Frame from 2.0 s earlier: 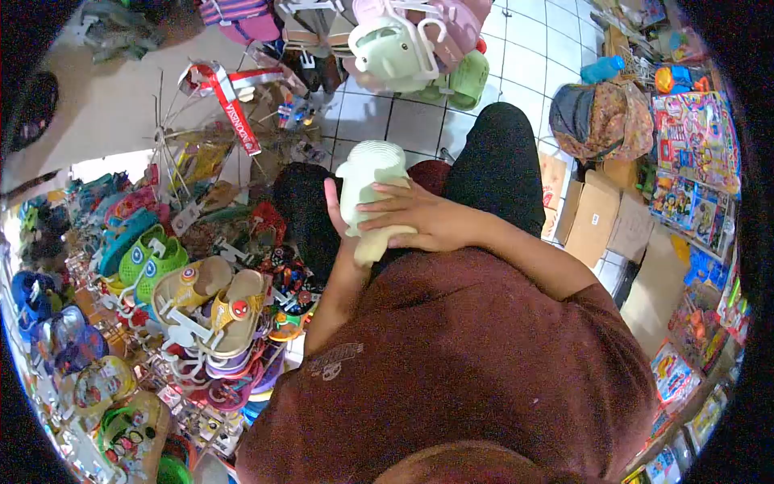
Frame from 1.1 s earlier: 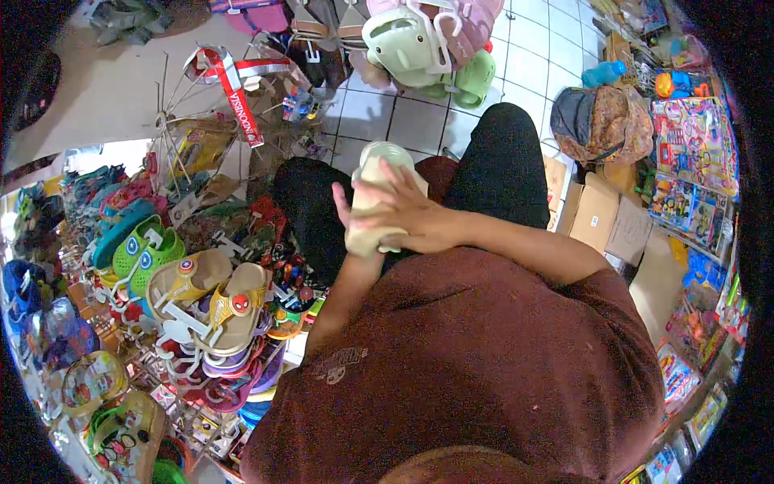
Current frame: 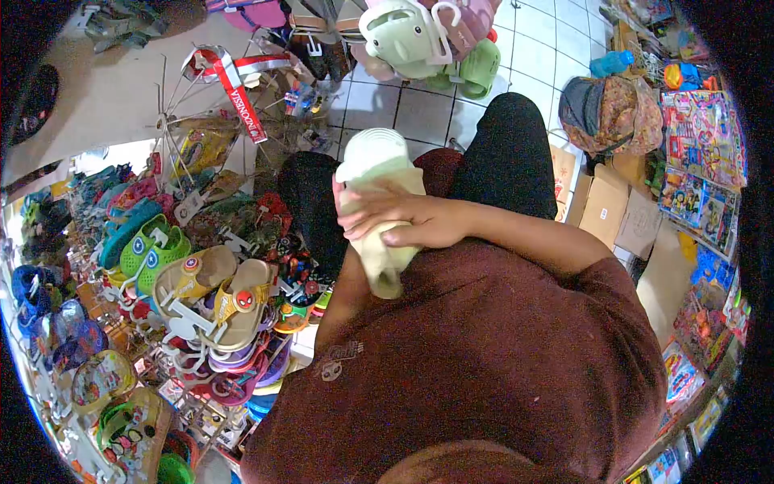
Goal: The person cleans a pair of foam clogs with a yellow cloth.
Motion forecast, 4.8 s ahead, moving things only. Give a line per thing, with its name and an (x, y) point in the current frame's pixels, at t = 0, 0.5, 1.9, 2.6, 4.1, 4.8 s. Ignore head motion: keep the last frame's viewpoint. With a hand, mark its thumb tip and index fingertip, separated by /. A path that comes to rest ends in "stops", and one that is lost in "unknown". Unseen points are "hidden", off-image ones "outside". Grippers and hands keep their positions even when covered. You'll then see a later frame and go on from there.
pale green shark foam clog: (376, 169) (394, 202) (370, 200) (374, 183) (376, 177) (408, 202)
yellow cloth: (383, 238) (389, 162) (396, 162) (431, 160) (423, 138) (399, 167)
left hand: (336, 180)/(372, 153) (345, 174)/(380, 151) (342, 171)/(366, 145) (345, 170)/(376, 144) (342, 164)/(372, 140) (405, 172)/(407, 162)
right hand: (385, 254)/(356, 243) (395, 179)/(369, 160) (390, 144)/(359, 133) (430, 127)/(403, 127) (452, 89)/(410, 97) (398, 139)/(395, 115)

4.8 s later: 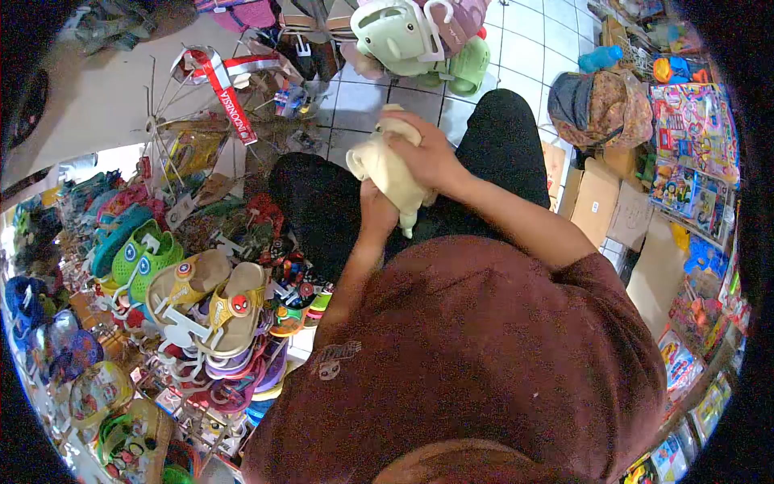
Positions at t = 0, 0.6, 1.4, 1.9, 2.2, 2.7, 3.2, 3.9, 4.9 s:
pale green shark foam clog: (402, 200) (404, 193) (405, 162) (415, 159) (407, 161) (371, 167) (343, 181) (367, 172) (380, 169)
yellow cloth: (392, 165) (407, 156) (435, 137) (457, 112) (447, 118) (445, 114) (443, 132) (401, 148) (384, 125)
left hand: (398, 170)/(400, 160) (406, 172)/(405, 156) (413, 167)/(406, 170) (367, 155)/(370, 151) (391, 157)/(380, 141) (309, 169)/(348, 133) (294, 177)/(331, 135) (341, 165)/(363, 143) (361, 165)/(355, 140)
right hand: (391, 137)/(387, 113) (398, 137)/(390, 115) (423, 109)/(394, 113) (420, 133)/(406, 100) (413, 138)/(403, 107) (425, 126)/(423, 94) (417, 144)/(413, 117) (381, 180)/(364, 127) (384, 118)/(390, 114)

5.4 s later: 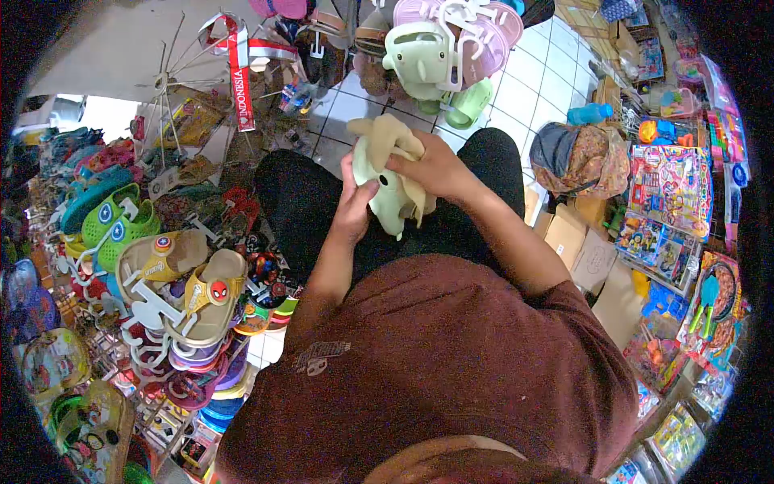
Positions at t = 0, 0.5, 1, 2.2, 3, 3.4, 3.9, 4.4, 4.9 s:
pale green shark foam clog: (383, 188) (377, 179) (377, 210) (334, 176) (338, 178) (346, 183) (335, 178) (341, 179) (347, 183)
yellow cloth: (393, 148) (420, 136) (367, 169) (371, 216) (375, 202) (374, 188) (370, 192) (386, 213) (402, 233)
left hand: (376, 184)/(362, 145) (367, 173)/(355, 143) (332, 169)/(361, 152) (299, 177)/(330, 141) (297, 177)/(327, 141) (299, 176)/(337, 139) (297, 178)/(330, 140) (310, 181)/(338, 139) (313, 183)/(345, 146)
right hand: (382, 163)/(386, 147) (418, 146)/(412, 123) (377, 203)/(363, 175) (392, 234)/(364, 201) (381, 232)/(355, 196) (388, 202)/(369, 174) (372, 206)/(358, 176) (368, 189)/(370, 178) (368, 205)/(363, 200)

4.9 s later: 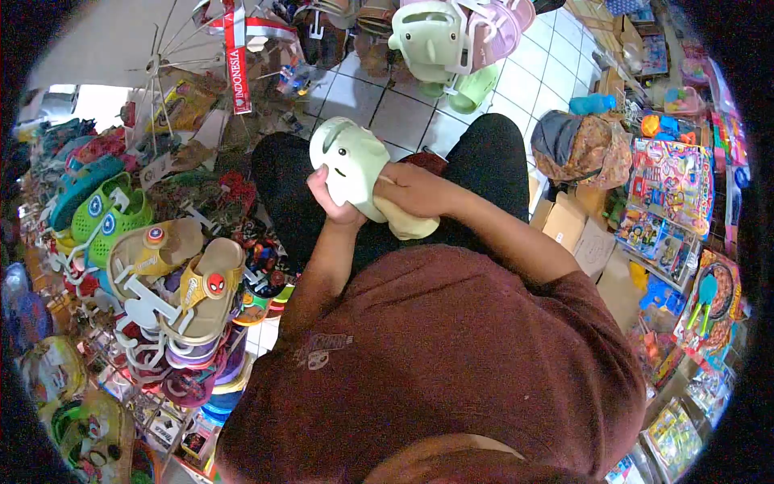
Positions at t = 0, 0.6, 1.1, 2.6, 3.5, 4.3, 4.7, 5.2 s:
pale green shark foam clog: (351, 167) (342, 166) (345, 165) (343, 174) (398, 215) (404, 214) (369, 163) (371, 185)
yellow cloth: (408, 219) (420, 190) (387, 195) (372, 177) (354, 164) (361, 180) (386, 202) (373, 157)
left hand: (315, 167)/(349, 128) (295, 154)/(332, 122) (311, 147)/(348, 127) (323, 149)/(354, 130) (329, 156)/(350, 140) (341, 144)/(351, 141) (333, 140)/(348, 137) (330, 139)/(350, 137)
right hand: (372, 190)/(367, 185) (428, 204)/(398, 190) (380, 191)/(361, 182) (367, 206)/(345, 175) (359, 198)/(335, 171) (378, 190)/(345, 157) (417, 229)/(380, 220) (396, 184)/(365, 141)

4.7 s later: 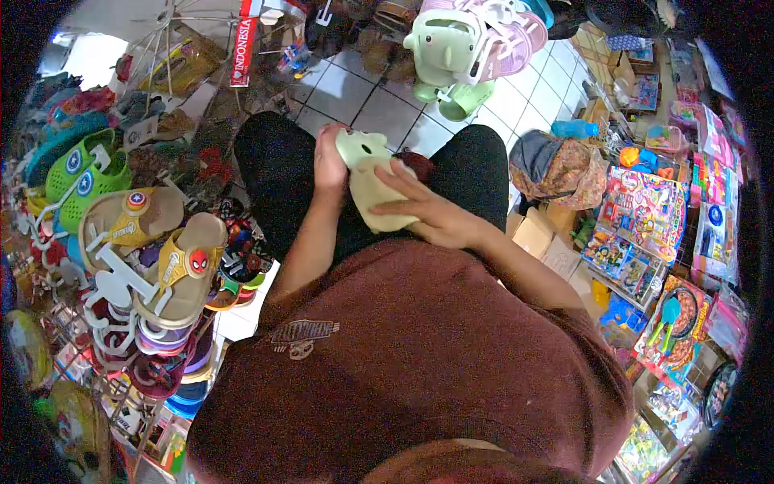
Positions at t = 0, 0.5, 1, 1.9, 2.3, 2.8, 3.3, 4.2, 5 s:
pale green shark foam clog: (363, 155) (362, 177) (368, 188) (380, 212) (370, 201) (377, 180) stops
yellow cloth: (382, 195) (386, 148) (367, 172) (370, 153) (384, 155) (398, 130) (454, 128) (394, 145) (415, 163)
left hand: (331, 127)/(345, 126) (328, 126)/(347, 127) (328, 134)/(348, 132) (338, 133)/(361, 126) (340, 134)/(367, 131) (337, 135)/(372, 129) (335, 130)/(365, 131) (324, 133)/(355, 129) (326, 132)/(356, 131)
right hand: (409, 225)/(375, 212) (405, 177)/(380, 130) (386, 217)/(358, 191) (378, 194)/(362, 140) (380, 170)/(368, 118) (405, 121)/(394, 122) (483, 120)/(457, 105) (389, 141)/(388, 129) (425, 186)/(419, 151)

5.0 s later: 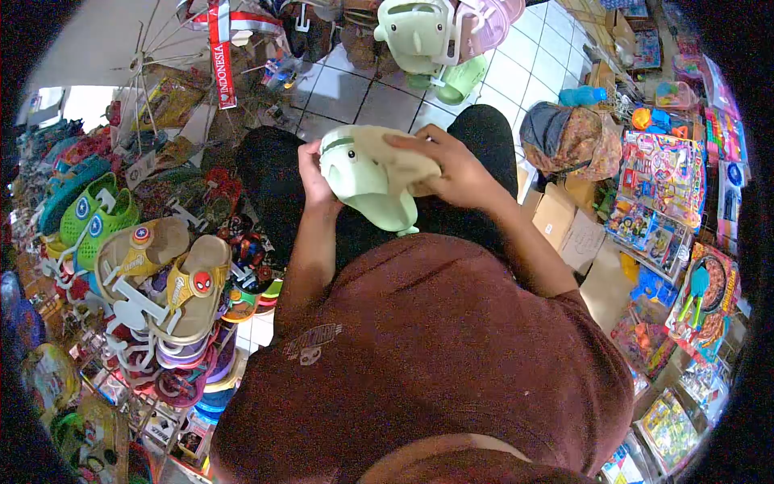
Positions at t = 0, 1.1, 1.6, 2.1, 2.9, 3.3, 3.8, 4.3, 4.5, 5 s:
pale green shark foam clog: (366, 179) (370, 180) (380, 173) (390, 184) (394, 175) (384, 158) (385, 173) (399, 160) (404, 143) (392, 140)
yellow cloth: (400, 157) (380, 122) (385, 99) (394, 140) (404, 123) (460, 134) (419, 130) (427, 135) (419, 98) (431, 112)
left hand: (310, 140)/(341, 134) (314, 138)/(347, 130) (336, 145)/(361, 136) (379, 174)/(377, 136) (395, 163)/(387, 133) (345, 136)/(363, 125) (359, 138)/(377, 134) (392, 193)/(384, 164) (423, 211)/(413, 156) (396, 198)/(399, 145)
right hand: (414, 180)/(403, 144) (376, 121)/(368, 124) (407, 99)/(383, 93) (376, 136)/(369, 117) (412, 123)/(401, 109) (501, 114)/(467, 101) (431, 132)/(407, 99) (457, 105)/(400, 102) (452, 91)/(397, 95) (426, 116)/(392, 115)

